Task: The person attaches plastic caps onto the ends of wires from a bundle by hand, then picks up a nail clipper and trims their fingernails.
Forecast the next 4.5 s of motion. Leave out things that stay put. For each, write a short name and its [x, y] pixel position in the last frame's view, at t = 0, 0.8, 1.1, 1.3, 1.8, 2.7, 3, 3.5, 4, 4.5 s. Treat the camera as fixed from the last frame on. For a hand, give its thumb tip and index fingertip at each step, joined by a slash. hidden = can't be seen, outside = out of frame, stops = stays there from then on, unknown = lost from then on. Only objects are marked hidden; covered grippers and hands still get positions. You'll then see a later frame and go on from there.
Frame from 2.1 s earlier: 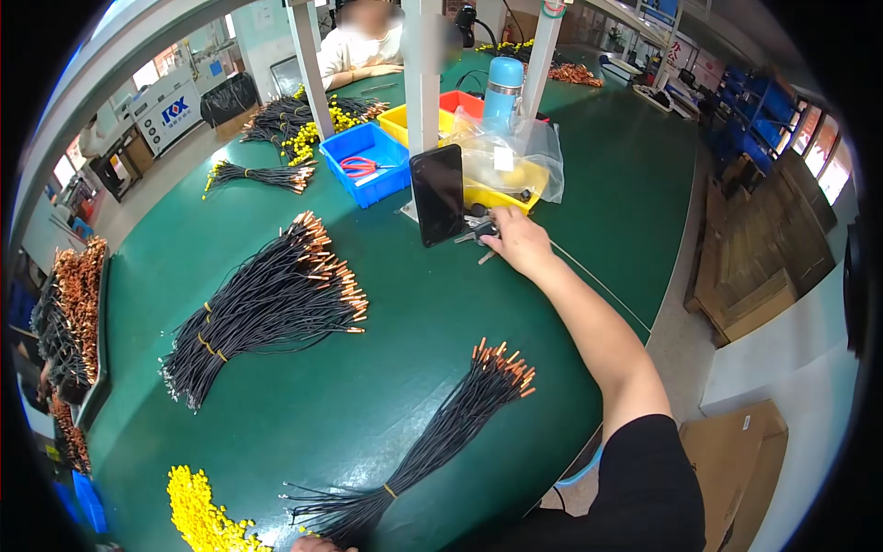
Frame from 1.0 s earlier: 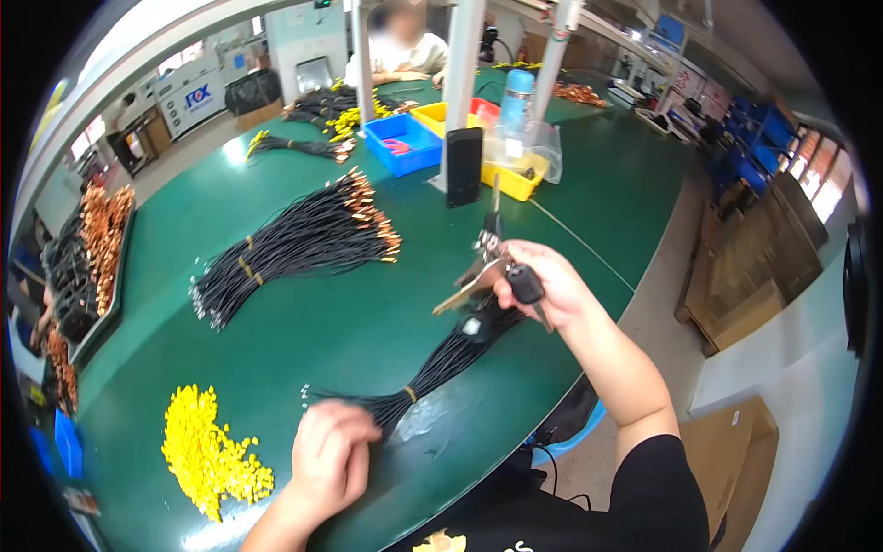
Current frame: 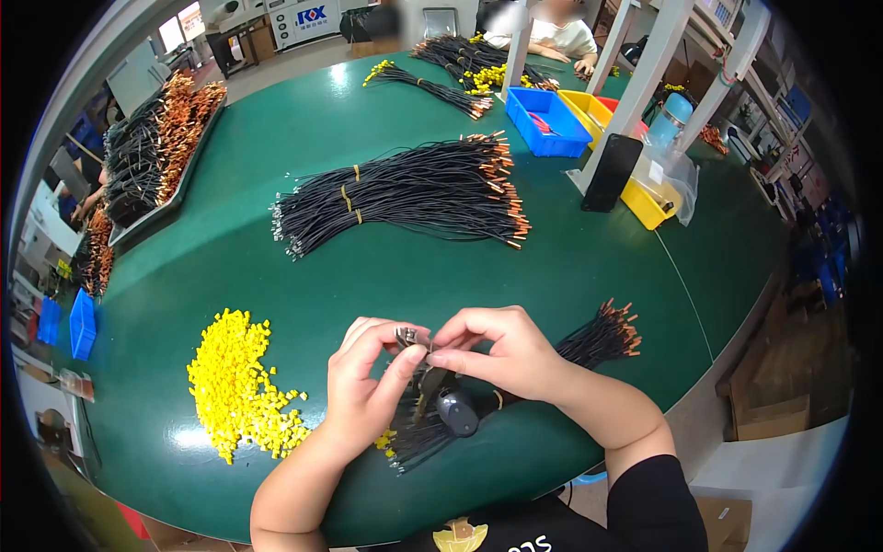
key bunch with nail clipper: [435, 379] [429, 409] [425, 405] [431, 375] [414, 409] [394, 512] [434, 496] [430, 494] [378, 522] outside
left hand: [416, 352]/[414, 340] [432, 427]/[427, 402] [439, 443]/[444, 426] [447, 456]/[453, 445] [429, 486]/[415, 469] [303, 443]/[307, 422] [320, 448]/[313, 428] [326, 451]/[316, 436] [288, 491]/[301, 437] outside/[326, 530]
right hand: [439, 366]/[435, 345] [454, 396]/[445, 444] [447, 390]/[415, 444] [469, 381]/[413, 416] [464, 418]/[371, 407] [381, 505]/[400, 499] [396, 486]/[421, 478] [391, 482]/[418, 466] [347, 505]/[361, 501] outside

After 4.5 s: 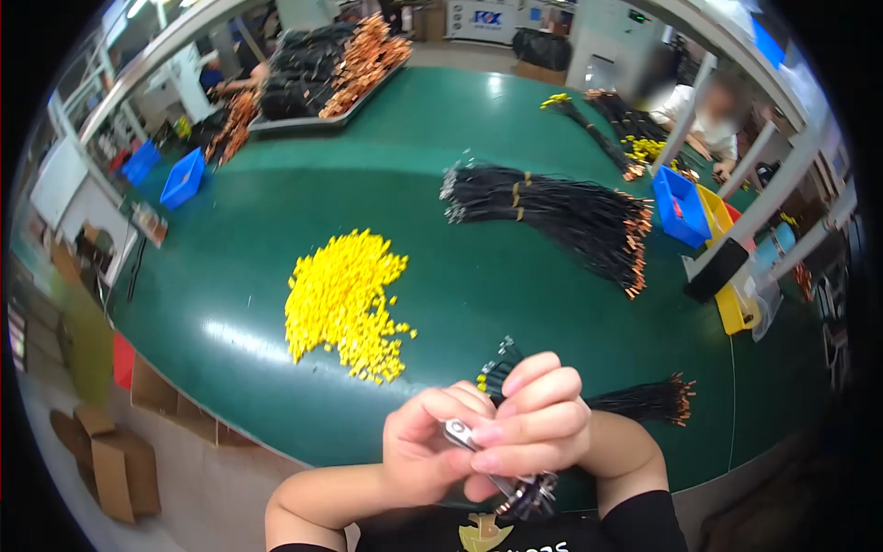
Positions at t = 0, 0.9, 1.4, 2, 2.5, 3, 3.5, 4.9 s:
key bunch with nail clipper: [504, 472] [445, 501] [452, 501] [454, 503] [456, 505] [456, 506] [455, 509] [458, 514]
left hand: [470, 461]/[475, 425] [403, 461]/[410, 459] [407, 461]/[413, 461] [411, 471]/[414, 465] [413, 474]/[414, 467] [416, 477]/[418, 469] [415, 481]/[415, 476] [423, 484]/[422, 478]
right hand: [467, 484]/[475, 466] [422, 500]/[438, 480] [424, 498]/[447, 474] [431, 502]/[451, 478] [430, 503]/[451, 480] [434, 504]/[457, 484] [434, 508]/[454, 490] [439, 512]/[450, 492]

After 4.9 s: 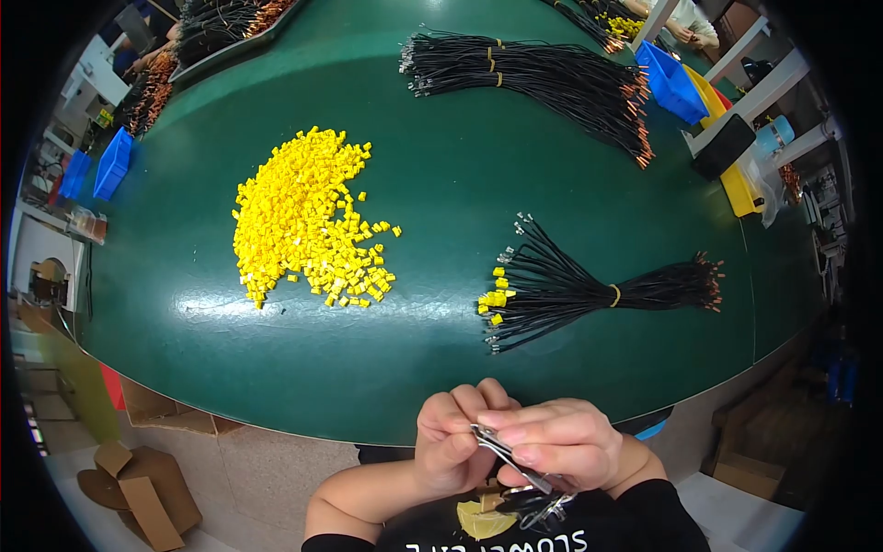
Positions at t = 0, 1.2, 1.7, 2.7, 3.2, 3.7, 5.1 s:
left hand: [466, 445]/[461, 436] [469, 448]/[464, 438] [475, 447]/[470, 438] [486, 450]/[475, 440] [492, 445]/[478, 437] [492, 450]/[481, 439] [496, 448]/[488, 437]

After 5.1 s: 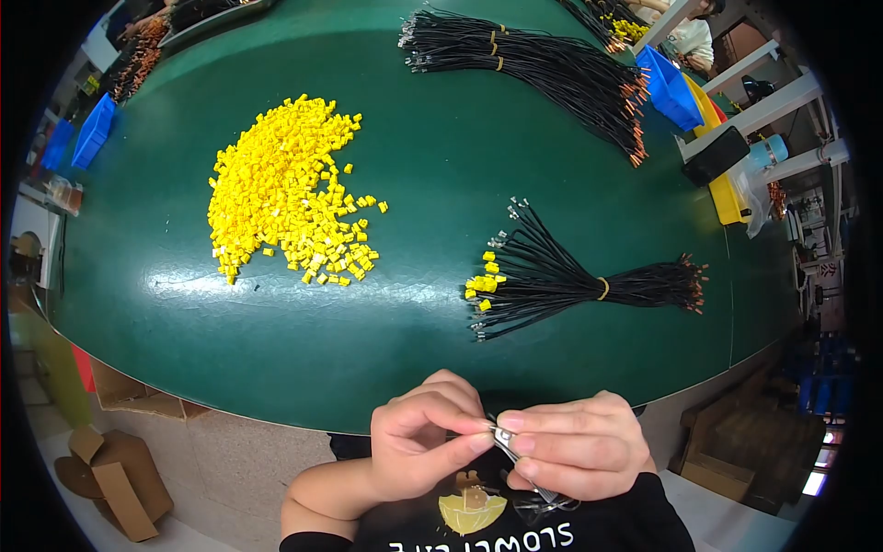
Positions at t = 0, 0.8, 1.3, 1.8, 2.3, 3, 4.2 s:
key bunch with nail clipper: [531, 480] [506, 498] [504, 464] [460, 418] [469, 345] [441, 354] [446, 369]
left hand: [488, 441]/[481, 431] [374, 429]/[367, 415] [489, 445]/[509, 394] [445, 426]/[459, 390] [343, 345]/[383, 344] unknown
right hand: [508, 472]/[530, 457] [477, 497]/[504, 477] [480, 459]/[515, 443] [485, 451]/[465, 367] [490, 384]/[444, 341] [458, 355]/[431, 354] [458, 369]/[440, 369]

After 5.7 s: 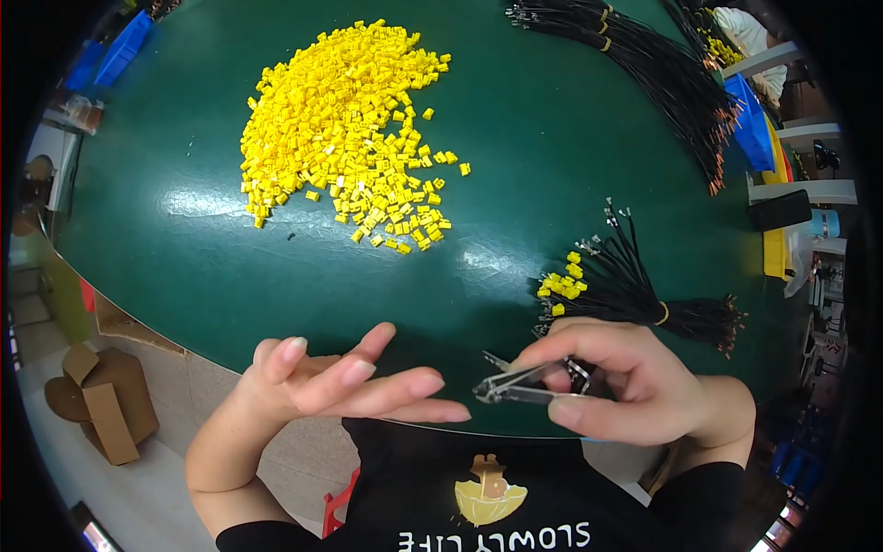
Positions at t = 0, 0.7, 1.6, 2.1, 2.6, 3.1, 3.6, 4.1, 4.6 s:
key bunch with nail clipper: [535, 382] [516, 370] [513, 376] [513, 377] [512, 378] [541, 348] [558, 356] [557, 364] [549, 365]
left hand: [368, 344]/[467, 406] [453, 367]/[463, 359] [448, 366]/[467, 349] [448, 369]/[473, 353] unknown
right hand: [556, 403]/[523, 373] [546, 396]/[503, 359] [541, 400]/[504, 366] [541, 399]/[504, 367] [540, 395]/[504, 370] [567, 367]/[538, 348] [581, 386]/[551, 342] [574, 393]/[547, 355] [565, 391]/[537, 353]

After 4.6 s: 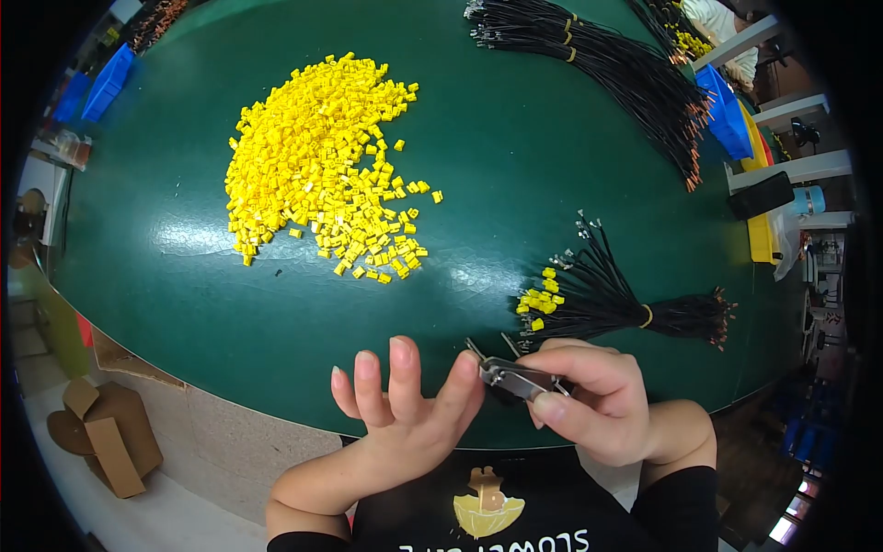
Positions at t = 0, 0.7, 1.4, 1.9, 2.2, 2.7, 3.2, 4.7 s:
key bunch with nail clipper: [523, 379] [520, 374] [522, 372] [523, 371] [524, 372] [528, 369] [528, 400] [637, 475]
left hand: [469, 378]/[474, 347] [468, 375]/[475, 345] [471, 373]/[482, 344] [469, 374]/[483, 346] [469, 374]/[485, 347] [474, 376]/[491, 351] [358, 412]/[309, 398] [572, 547]/[583, 536]
right hand: [540, 403]/[512, 369] [542, 397]/[509, 365] [546, 388]/[512, 368] [547, 388]/[517, 366] [540, 394]/[518, 364] [548, 389]/[526, 361] [538, 443]/[521, 384] outside/[552, 551]

